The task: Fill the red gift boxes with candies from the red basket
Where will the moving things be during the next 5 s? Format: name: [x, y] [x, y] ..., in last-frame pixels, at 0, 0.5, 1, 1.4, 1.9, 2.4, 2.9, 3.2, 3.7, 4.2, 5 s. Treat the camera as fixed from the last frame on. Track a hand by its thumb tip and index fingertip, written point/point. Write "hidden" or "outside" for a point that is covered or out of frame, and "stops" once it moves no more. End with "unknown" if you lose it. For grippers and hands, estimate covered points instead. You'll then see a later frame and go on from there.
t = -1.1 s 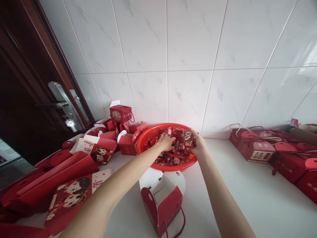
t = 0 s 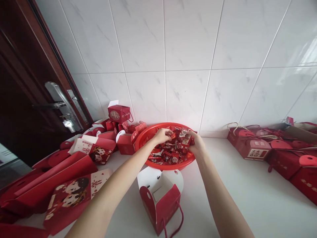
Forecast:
bunch of red wrapped candies: [187, 139] [186, 139] [183, 141] [180, 142] [178, 138] [182, 134] [184, 135] [177, 140] [173, 143] [166, 154] [168, 134]
orange-red wrapped candy: [171, 135] [173, 130] [170, 132] [166, 138] [163, 136] [159, 129] [159, 154] [155, 196] [155, 196] hidden hidden
left hand: [170, 140]/[174, 136] [176, 135]/[176, 129] [174, 136]/[172, 131] [168, 138]/[167, 136] [167, 138]/[165, 135] [160, 130]/[156, 131] [157, 153]/[157, 154] [159, 157]/[165, 157] [166, 148]/[163, 154] [149, 181]/[142, 183] [168, 142]/[151, 154]
right hand: [184, 132]/[186, 131] [183, 133]/[186, 132] [181, 135]/[182, 132] [175, 139]/[176, 135] [173, 138]/[175, 133] [175, 134]/[178, 127] [178, 135]/[180, 127] [171, 142]/[174, 135] [166, 144]/[169, 139] [156, 164]/[156, 162] [163, 129]/[169, 133]

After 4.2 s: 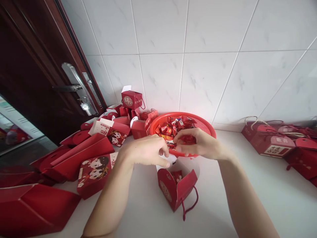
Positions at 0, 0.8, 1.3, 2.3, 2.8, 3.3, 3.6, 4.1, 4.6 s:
bunch of red wrapped candies: [186, 141] [190, 120] [191, 127] [186, 152] [182, 146] [182, 144] [182, 174] [178, 183] [176, 186]
left hand: [167, 164]/[161, 165] [190, 128]/[172, 139] unknown
right hand: [175, 149]/[175, 148] [187, 115]/[190, 120] [187, 129]/[189, 124] [184, 155]/[184, 152] [169, 151]/[178, 150] [178, 146]/[184, 146] [180, 178]/[182, 182] [174, 186]/[177, 188] [188, 187]/[177, 181]

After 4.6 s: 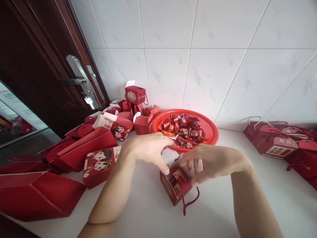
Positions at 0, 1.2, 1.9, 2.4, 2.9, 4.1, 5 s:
red gift box with round gold emblem and cord handles: [177, 181] [190, 202] [185, 202] [185, 201] [193, 199] [214, 185] [214, 180]
left hand: [168, 174]/[171, 151] [192, 198]/[191, 179] [179, 184]/[178, 172] [179, 183]/[180, 175] [185, 179]/[182, 169] [211, 192]/[204, 166] [195, 184]/[198, 165]
right hand: [191, 181]/[180, 175] [197, 176]/[200, 161] [195, 188]/[192, 186] [189, 182]/[184, 183] [200, 180]/[197, 182] [212, 179]/[208, 159] [207, 175]/[219, 155]

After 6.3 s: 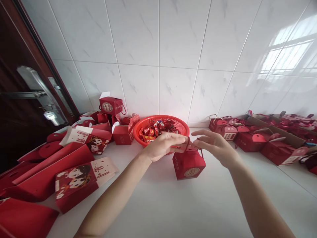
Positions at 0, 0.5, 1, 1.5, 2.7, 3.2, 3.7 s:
red gift box with round gold emblem and cord handles: [189, 162] [186, 158] [190, 159] [196, 155] [232, 141] [233, 139] [236, 139]
left hand: [189, 139]/[193, 143] [190, 146]/[192, 143] [192, 154]/[190, 134] [192, 155]/[190, 149] [180, 147]/[182, 146] stops
right hand: [193, 141]/[191, 137] [184, 138]/[185, 134] [190, 134]/[191, 130] [195, 134]/[195, 130] [238, 128]/[237, 126] [232, 135]/[232, 133] [227, 149]/[223, 146]

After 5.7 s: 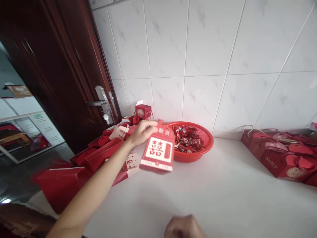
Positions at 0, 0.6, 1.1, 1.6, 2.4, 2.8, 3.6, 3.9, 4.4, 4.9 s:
red gift box with white double-happiness panel: [158, 151] [192, 178] [191, 175] [194, 176] [188, 179] [188, 177] [185, 173] stops
red candy with blue and white label: hidden hidden hidden hidden hidden hidden [180, 131] [180, 130] [187, 132] [196, 129]
left hand: [158, 129]/[149, 133] [182, 179]/[179, 179] [179, 171]/[177, 174] [193, 190]/[191, 163] [191, 202]/[185, 175] [192, 197]/[187, 180] [180, 137]/[175, 138] [181, 133]/[174, 133] [186, 132]/[183, 136] [181, 143]/[181, 141]
right hand: [166, 225]/[168, 228] [194, 161]/[194, 165] [198, 176]/[198, 170] [203, 188]/[197, 166] [204, 181]/[196, 168] [202, 161]/[196, 157] [195, 130]/[194, 131] [194, 131]/[193, 131] [188, 134]/[192, 135] [193, 131]/[198, 131]

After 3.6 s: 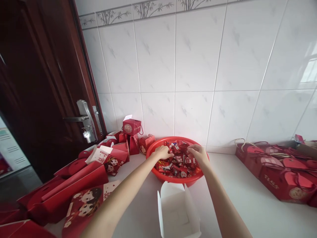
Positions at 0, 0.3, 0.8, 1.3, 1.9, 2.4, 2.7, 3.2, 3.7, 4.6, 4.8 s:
red candy with blue and white label: [173, 148] [173, 147] [181, 149] [190, 146] [190, 145] [190, 145] [192, 143] stops
dark red wrapped candy: hidden hidden hidden hidden hidden [175, 163] [177, 152] [172, 145] hidden hidden hidden
left hand: [173, 156]/[168, 157] [173, 151]/[167, 152] [179, 150]/[176, 155] [175, 162]/[174, 160] [174, 173]/[180, 161] [176, 175]/[181, 166] [181, 161]/[181, 153] [174, 149]/[173, 138] [180, 168]/[181, 166] [181, 181]/[184, 173] [184, 180]/[184, 174]
right hand: [188, 149]/[188, 149] [187, 149]/[187, 149] [181, 153]/[186, 153] [187, 148]/[192, 149] [188, 148]/[192, 148] [187, 148]/[192, 148] [190, 146]/[194, 147] stops

